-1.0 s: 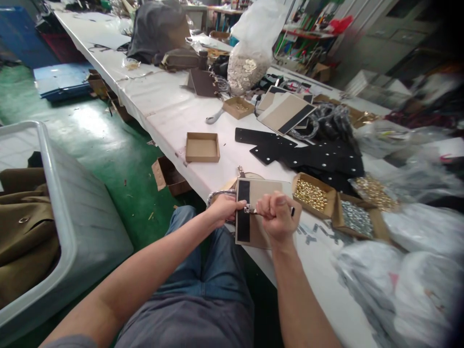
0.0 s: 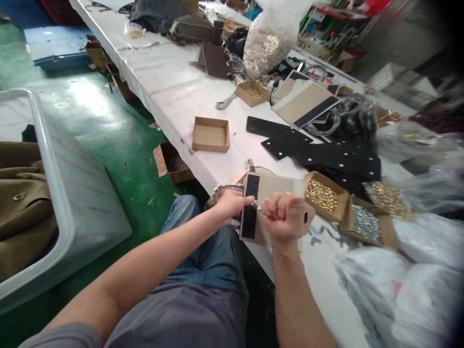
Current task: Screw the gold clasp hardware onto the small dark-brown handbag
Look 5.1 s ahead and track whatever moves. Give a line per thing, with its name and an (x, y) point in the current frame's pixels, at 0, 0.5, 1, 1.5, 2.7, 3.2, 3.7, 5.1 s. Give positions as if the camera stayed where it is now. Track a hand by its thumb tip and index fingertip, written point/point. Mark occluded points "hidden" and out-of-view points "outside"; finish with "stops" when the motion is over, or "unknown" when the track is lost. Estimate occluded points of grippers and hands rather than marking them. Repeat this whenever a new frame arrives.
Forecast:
flat dark metal tool: (282, 215) (278, 212) (288, 218) (284, 211) (266, 212) (280, 210) hidden (275, 201)

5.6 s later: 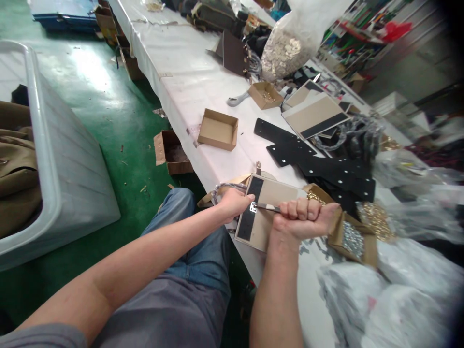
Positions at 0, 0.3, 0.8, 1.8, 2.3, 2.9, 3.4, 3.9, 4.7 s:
dark-brown handbag panel with handle: (264, 213) (262, 213) (250, 214) (254, 214) (255, 216) (290, 229) (324, 247) (335, 287) (265, 305)
flat dark metal tool: (284, 210) (281, 208) (269, 197) (277, 208) (294, 235) (314, 266) (317, 289) (315, 286) (311, 282)
left hand: (254, 197)/(250, 206) (254, 196)/(248, 207) (252, 198)/(245, 204) (252, 196)/(246, 201) (253, 198)/(248, 203) (275, 211)/(272, 217) (302, 249)/(295, 240) (292, 271)/(353, 282) (220, 314)/(245, 295)
right hand: (339, 204)/(310, 220) (330, 193)/(303, 214) (260, 170)/(255, 196) (275, 179)/(269, 205) unknown

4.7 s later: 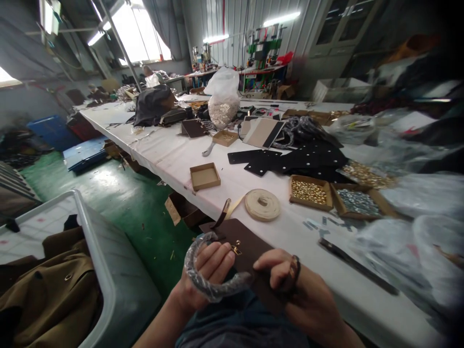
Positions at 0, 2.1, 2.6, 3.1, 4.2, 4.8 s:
dark-brown handbag panel with handle: (248, 259) hidden (285, 241) (282, 236) hidden (243, 243)
right hand: (268, 282)/(278, 289) outside outside unknown

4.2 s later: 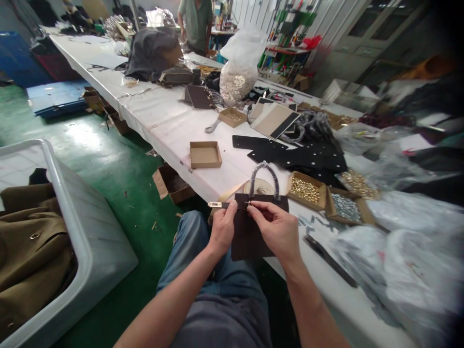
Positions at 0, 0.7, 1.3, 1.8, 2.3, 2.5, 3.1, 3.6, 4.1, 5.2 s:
dark-brown handbag panel with handle: hidden (250, 234) (271, 225) (262, 231) (264, 236) (263, 237) (265, 233) (268, 234) (264, 230) (269, 239)
small gold clasp fitting: hidden hidden hidden hidden hidden hidden outside outside (265, 240) (284, 213)
right hand: (251, 206)/(251, 203) (254, 209)/(248, 211) (250, 217)/(244, 210) outside outside outside outside outside (262, 241)/(260, 235) (288, 215)/(284, 213)

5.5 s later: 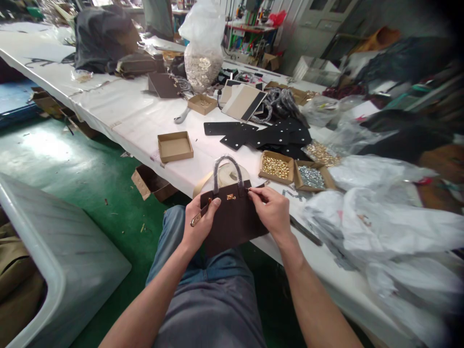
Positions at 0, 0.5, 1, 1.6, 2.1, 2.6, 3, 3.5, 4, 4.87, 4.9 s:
dark-brown handbag panel with handle: (233, 218) (238, 219) (242, 223) (237, 221) (234, 234) (230, 232) (225, 235) (224, 234) (229, 237) (227, 248) (226, 248)
small gold clasp fitting: hidden hidden hidden hidden hidden (200, 211) (197, 213) (195, 211) (201, 213) (200, 221) (199, 221)
small gold clasp fitting: (249, 190) (248, 190) (253, 192) (261, 195) (253, 203) (251, 202) (246, 205) (248, 205) (258, 210) (255, 216) (255, 216)
left hand: (220, 199)/(219, 199) (224, 205)/(223, 199) (231, 212)/(230, 204) (219, 208)/(217, 204) (213, 211)/(213, 209) (191, 203)/(202, 203) (182, 202)/(198, 205) (201, 217)/(203, 209) (205, 217)/(203, 207) (204, 226)/(204, 223) (204, 226)/(204, 223)
right hand: (253, 192)/(249, 191) (251, 192)/(247, 193) (250, 193)/(243, 195) (262, 198)/(259, 193) (253, 204)/(254, 204) (253, 202)/(253, 195) (247, 205)/(252, 199) (249, 207)/(253, 197) (255, 213)/(267, 191) (257, 221)/(252, 216) (257, 222)/(252, 216)

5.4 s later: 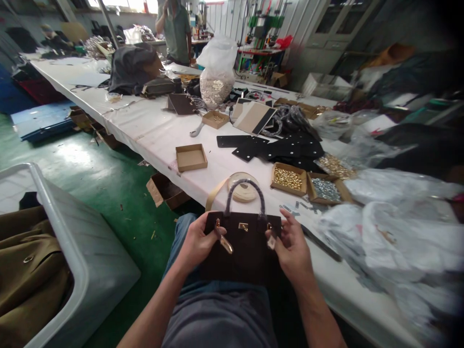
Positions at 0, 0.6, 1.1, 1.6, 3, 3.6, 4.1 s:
dark-brown handbag panel with handle: (242, 247) (241, 256) (237, 256) (233, 259) (246, 239) (253, 262) (245, 249)
small gold clasp fitting: (218, 223) (216, 227) (211, 227) (206, 232) (214, 235) hidden hidden
small gold clasp fitting: (269, 226) (265, 229) (262, 228) (254, 227) (257, 215) hidden hidden
left hand: (224, 228)/(222, 222) (222, 231)/(220, 219) (216, 234)/(217, 224) (205, 237)/(212, 227) (188, 233)/(221, 231) (180, 237)/(197, 211) (213, 266)/(220, 234)
right hand: (268, 231)/(279, 212) (265, 232)/(268, 220) (263, 230)/(274, 214) (257, 232)/(257, 219) (213, 257)/(212, 240) (267, 283)/(263, 275) (288, 241)/(290, 230)

